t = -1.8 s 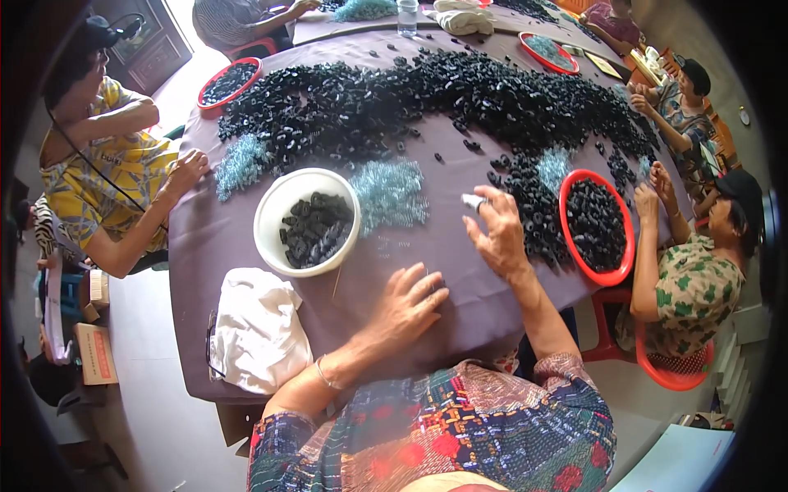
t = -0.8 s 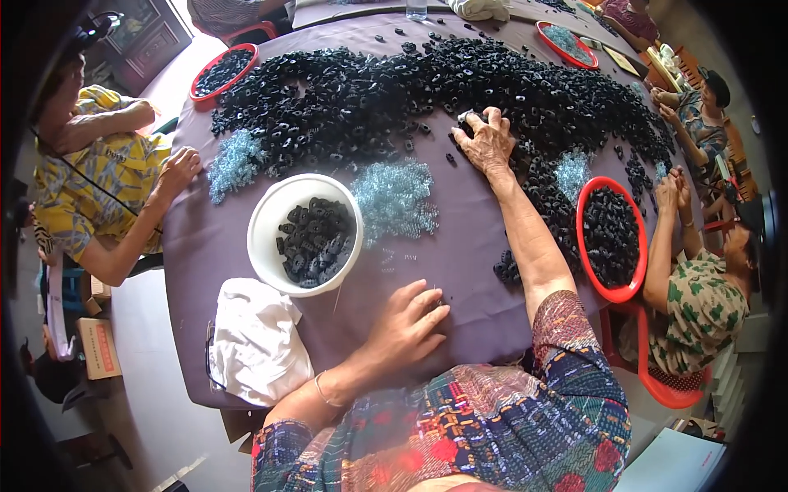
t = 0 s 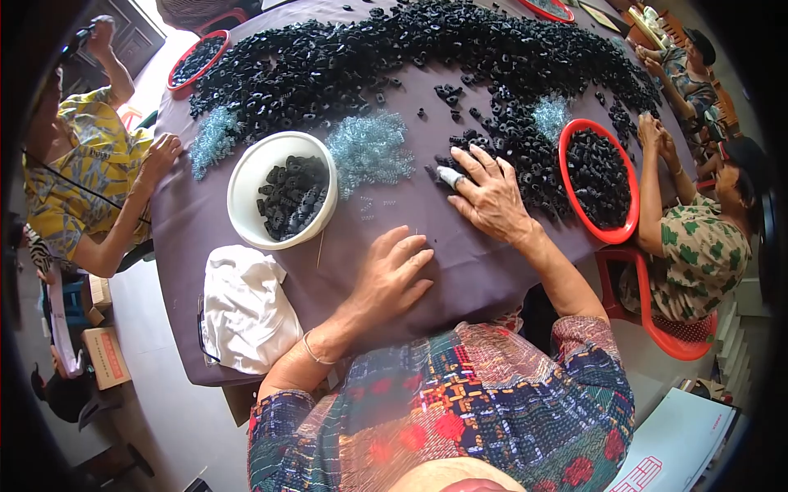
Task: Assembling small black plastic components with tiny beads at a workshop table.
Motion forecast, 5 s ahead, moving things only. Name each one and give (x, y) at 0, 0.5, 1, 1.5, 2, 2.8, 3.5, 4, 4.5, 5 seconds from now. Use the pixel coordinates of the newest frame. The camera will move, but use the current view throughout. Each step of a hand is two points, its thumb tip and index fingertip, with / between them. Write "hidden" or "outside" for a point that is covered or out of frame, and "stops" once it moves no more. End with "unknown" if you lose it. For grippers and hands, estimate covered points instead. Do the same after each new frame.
handful of black plastic parts: (468, 157) (481, 170) (476, 167) (469, 163) (459, 160) (468, 165) (462, 174) (445, 168) stops
right hand: (453, 200)/(444, 172) (507, 178)/(514, 153) (480, 121)/(483, 104) (473, 191)/(478, 157) (434, 201)/(427, 161) (450, 232)/(451, 188) (466, 245)/(463, 199) (458, 253)/(452, 234) (445, 214)/(449, 200) (436, 203)/(439, 194)

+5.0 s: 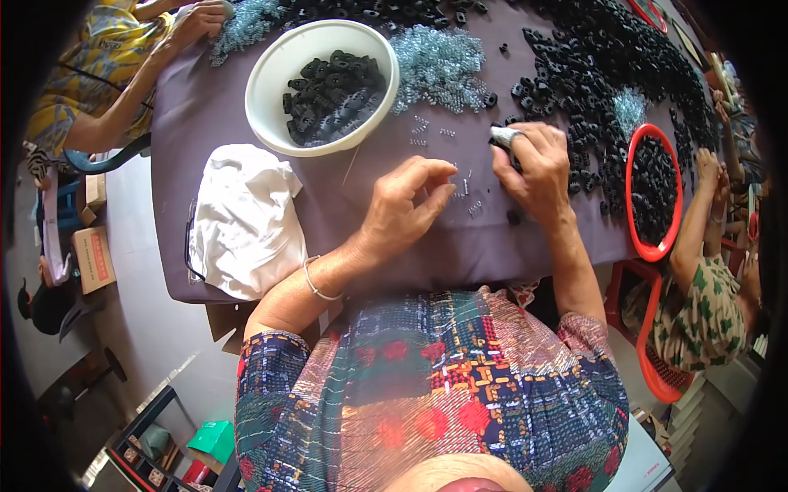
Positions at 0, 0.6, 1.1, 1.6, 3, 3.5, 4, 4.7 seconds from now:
black plastic cord-lock shell: (496, 143) (458, 178) (438, 165) (439, 165) (458, 200) (464, 192) stops
small metal spring: hidden (448, 130) (448, 130) (458, 158) hidden hidden hidden hidden
small black plastic plunger: hidden hidden hidden hidden (503, 163) (500, 170) (493, 182) (474, 189)
left hand: (447, 189)/(452, 169) (450, 187)/(448, 167) (435, 171)/(435, 164) (436, 176)/(433, 162) (447, 198)/(455, 197) (453, 193)/(460, 190) stops
right hand: (497, 150)/(505, 141) (464, 188)/(478, 145) (466, 148)/(471, 136) (475, 163)/(476, 151) (503, 171)/(511, 165) (499, 178)/(500, 160) (495, 188)/(496, 164) (479, 198)/(483, 178)

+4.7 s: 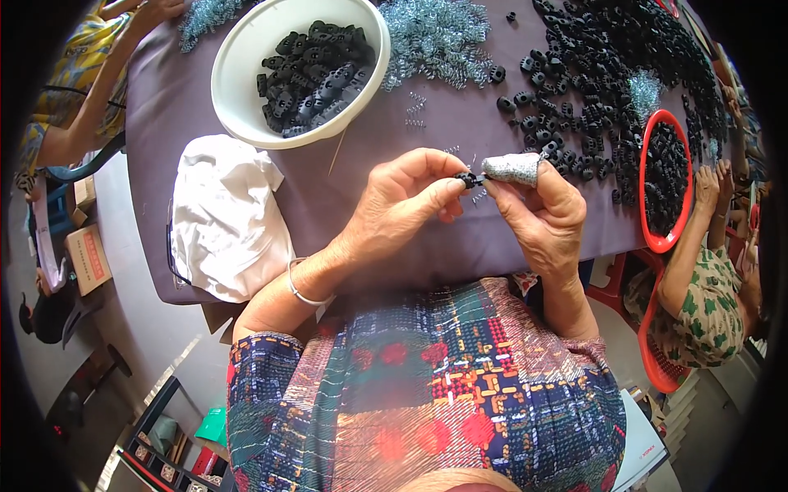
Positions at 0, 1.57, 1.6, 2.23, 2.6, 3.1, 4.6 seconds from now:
black plastic cord-lock shell: (465, 180) (455, 177) (455, 176) (454, 169) (448, 164) (444, 157) (453, 169)
small black plastic plunger: (479, 180) (464, 177) (464, 177) (462, 169) (456, 164) (451, 157) (457, 167)
left hand: (459, 185)/(466, 176) (451, 184)/(454, 169) (451, 184)/(454, 168) (449, 178)/(448, 164) (445, 172)/(444, 157) (441, 168)/(440, 151) (444, 173)/(449, 172)
right hand: (485, 189)/(489, 167) (474, 180)/(478, 169) (473, 180)/(478, 169) (470, 178)/(474, 162) (465, 169)/(470, 158) (462, 159)/(467, 147) (450, 188)/(460, 151)

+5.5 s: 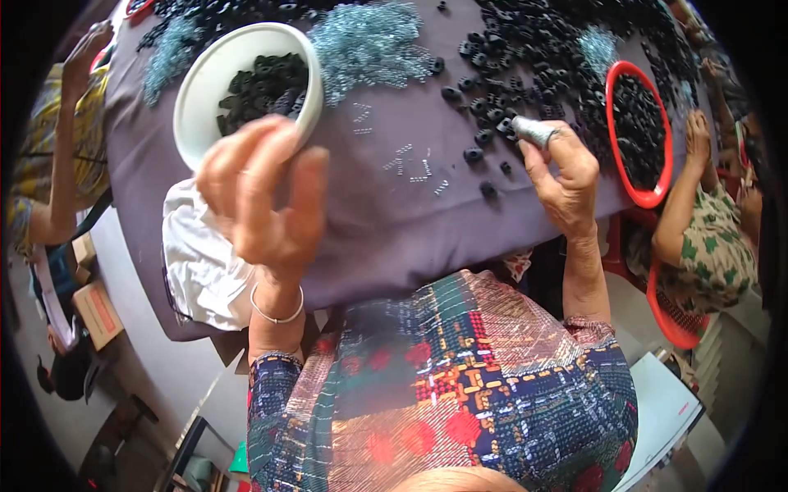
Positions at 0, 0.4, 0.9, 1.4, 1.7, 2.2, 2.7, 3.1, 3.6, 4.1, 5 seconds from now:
black plastic cord-lock shell: (488, 189) (488, 189) (467, 153) (433, 183) (425, 180) (388, 154) (398, 159) (409, 168) (423, 176) (425, 185) (432, 198)
small metal spring: (441, 187) (441, 187) (441, 187) (441, 187) (441, 187) (441, 187) (444, 192) (445, 178) (427, 174) hidden hidden
left hand: (316, 143)/(292, 123) (423, 211)/(428, 200) (422, 198)/(415, 182) (411, 177)/(425, 176) (414, 193)/(413, 176) (385, 164)/(384, 149) (389, 162)/(396, 156) (404, 176)/(406, 166) (416, 187)/(417, 172) (416, 192)/(425, 181) (425, 206)/(430, 196)
right hand: (526, 144)/(521, 126) (501, 180)/(505, 169) (475, 163)/(479, 149) (444, 189)/(445, 167) (434, 195)/(429, 176) (470, 164)/(478, 153) (460, 193)/(462, 184) (459, 182)/(460, 170) (455, 181)/(449, 166) (538, 162)/(541, 144) (512, 173)/(512, 160)

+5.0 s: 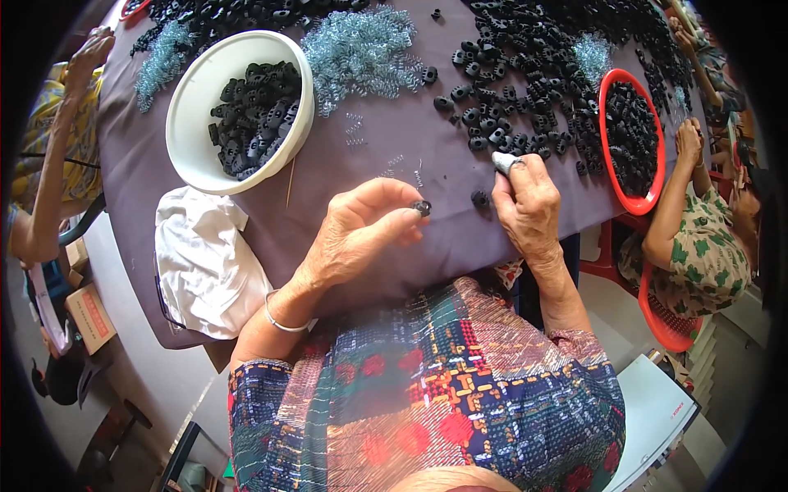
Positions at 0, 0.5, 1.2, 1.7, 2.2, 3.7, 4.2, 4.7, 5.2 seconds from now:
black plastic cord-lock shell: (421, 208) (426, 207) (429, 200) (421, 197) (419, 197) (407, 191) (404, 182) (407, 179) (410, 185)
small black plastic plunger: hidden (502, 166) (456, 185) (430, 191) (427, 193) (414, 190) (410, 184) (419, 174) (418, 176)
left hand: (414, 216)/(419, 206) (416, 214)/(421, 204) (423, 209)/(428, 199) (415, 206)/(418, 194) (413, 208)/(412, 192) (400, 201)/(401, 184) (399, 193)/(398, 177) (402, 188)/(404, 175) (400, 187)/(407, 185)
right hand: (501, 180)/(502, 167) (501, 174)/(499, 152) (457, 191)/(456, 166) (440, 193)/(431, 173) (438, 195)/(426, 180) (426, 191)/(423, 177) (423, 185)/(416, 169) (430, 183)/(423, 153) (414, 195)/(418, 151)

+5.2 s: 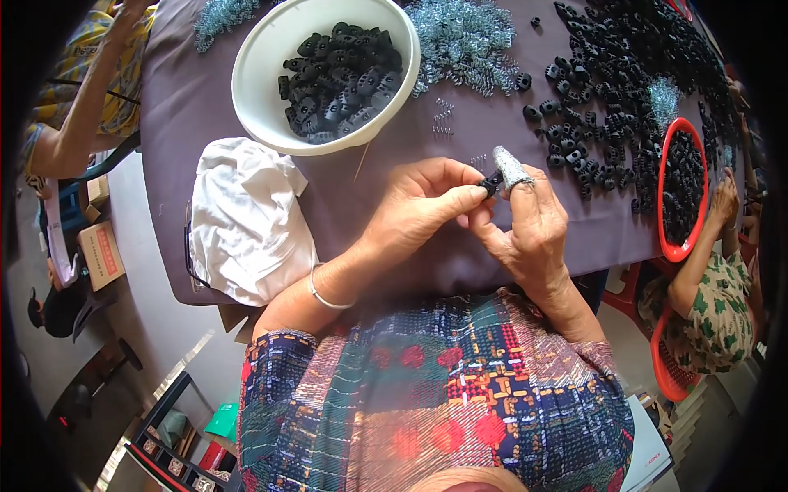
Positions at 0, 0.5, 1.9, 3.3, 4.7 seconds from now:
black plastic cord-lock shell: (486, 187) (488, 194) (491, 205) hidden hidden
small black plastic plunger: (496, 180) (493, 190) (498, 196) hidden hidden
black plastic cord-lock shell: hidden hidden hidden (541, 205) (471, 176)
left hand: (478, 186)/(482, 186) (482, 200)/(483, 202) (475, 196)/(486, 202) (404, 128)/(408, 106) (460, 181)/(462, 170)
right hand: (485, 197)/(502, 155) (480, 211)/(497, 180) (478, 209)/(504, 192) (535, 215)/(549, 202) (501, 192)/(506, 183)

